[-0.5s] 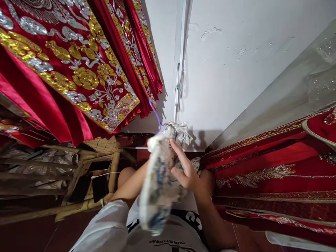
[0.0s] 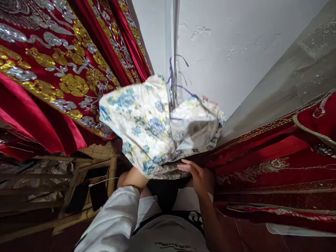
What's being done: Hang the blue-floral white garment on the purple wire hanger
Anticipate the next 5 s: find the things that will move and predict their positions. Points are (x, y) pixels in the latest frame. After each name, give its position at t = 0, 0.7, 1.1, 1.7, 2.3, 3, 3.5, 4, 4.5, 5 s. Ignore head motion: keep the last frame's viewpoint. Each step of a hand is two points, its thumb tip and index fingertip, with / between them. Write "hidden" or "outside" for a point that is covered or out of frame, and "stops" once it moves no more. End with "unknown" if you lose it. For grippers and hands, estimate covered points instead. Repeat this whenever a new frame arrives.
blue-floral white garment: (158, 133) (155, 136) (165, 133) (173, 128) (169, 124) (170, 135) (172, 136) (165, 126) (171, 134) (170, 137)
right hand: (188, 164)/(182, 162) (163, 158)/(163, 164) (175, 160)/(175, 167) (173, 139)/(173, 141) (167, 144)/(168, 149) (169, 111)/(169, 118) (176, 116)/(176, 124) (166, 122)/(170, 132) (178, 153)/(180, 164) (168, 159)/(171, 168)

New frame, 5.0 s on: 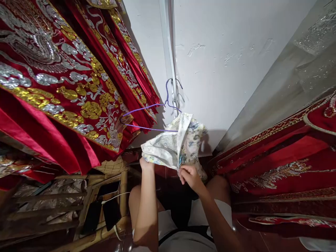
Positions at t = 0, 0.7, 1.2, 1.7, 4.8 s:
blue-floral white garment: (177, 147) (183, 175) (172, 159) (178, 160) (178, 144)
purple wire hanger: (162, 115) (162, 115) (162, 115) (162, 115) (188, 110)
left hand: (146, 145)/(150, 140) (183, 166)/(185, 159) (151, 169)/(147, 174) (160, 170)/(154, 173) (150, 153)/(163, 145)
right hand: (179, 170)/(183, 180) (182, 155)/(178, 163) (184, 129)/(181, 118) (199, 131)/(196, 131) (204, 128)/(214, 112)

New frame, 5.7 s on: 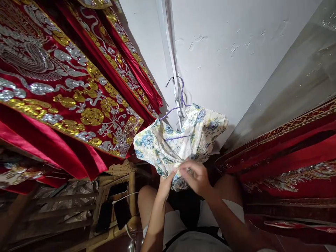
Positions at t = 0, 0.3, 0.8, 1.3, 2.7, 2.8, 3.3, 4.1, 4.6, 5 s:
blue-floral white garment: (178, 143) (177, 143) (175, 141) (188, 134) (181, 135) (182, 142) (188, 166) (177, 164) (184, 151) (187, 154)
right hand: (179, 173)/(176, 175) (185, 165)/(185, 174) (186, 169)/(189, 180) (190, 135)/(189, 146) (188, 158)/(191, 168) (191, 160)/(193, 170) (196, 148)/(185, 158) (194, 133)/(191, 133) (206, 139)/(202, 138) (207, 143)/(201, 141)

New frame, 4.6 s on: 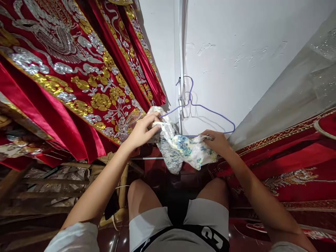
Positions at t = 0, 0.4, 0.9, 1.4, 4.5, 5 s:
blue-floral white garment: (181, 147) (183, 151) (185, 156) (182, 145) (167, 158) (174, 148)
left hand: (161, 126)/(159, 126) (165, 128)/(166, 115) (166, 131)/(171, 130) (159, 113)/(159, 113) unknown
right hand: (202, 139)/(199, 138) (203, 143)/(197, 140) (206, 141)/(204, 141) (203, 138)/(206, 140) (190, 181)/(182, 187) (186, 175)/(178, 179)

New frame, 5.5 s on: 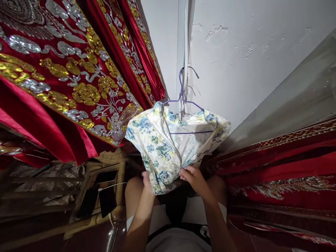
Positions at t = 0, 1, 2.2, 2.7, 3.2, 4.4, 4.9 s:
blue-floral white garment: (173, 146) (182, 140) (179, 152) (199, 170) (188, 177) (186, 154) (172, 158)
right hand: (180, 170)/(180, 177) (184, 112)/(182, 123) (181, 167)/(185, 177) (201, 149)/(190, 156) unknown

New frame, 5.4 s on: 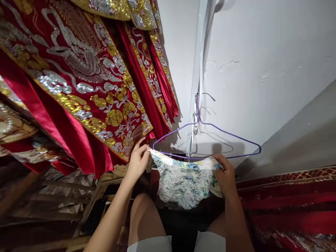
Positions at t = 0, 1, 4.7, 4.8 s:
blue-floral white garment: (185, 178) (184, 180) (196, 159) (193, 159)
purple wire hanger: (202, 140) (202, 140) (218, 130) (204, 126)
left hand: (149, 150)/(152, 154) (149, 151)/(149, 150) (158, 168)/(175, 167) (165, 174)/(174, 168)
right hand: (214, 167)/(211, 164) (212, 166)/(210, 165) (235, 159)/(245, 143) (226, 154)/(237, 138)

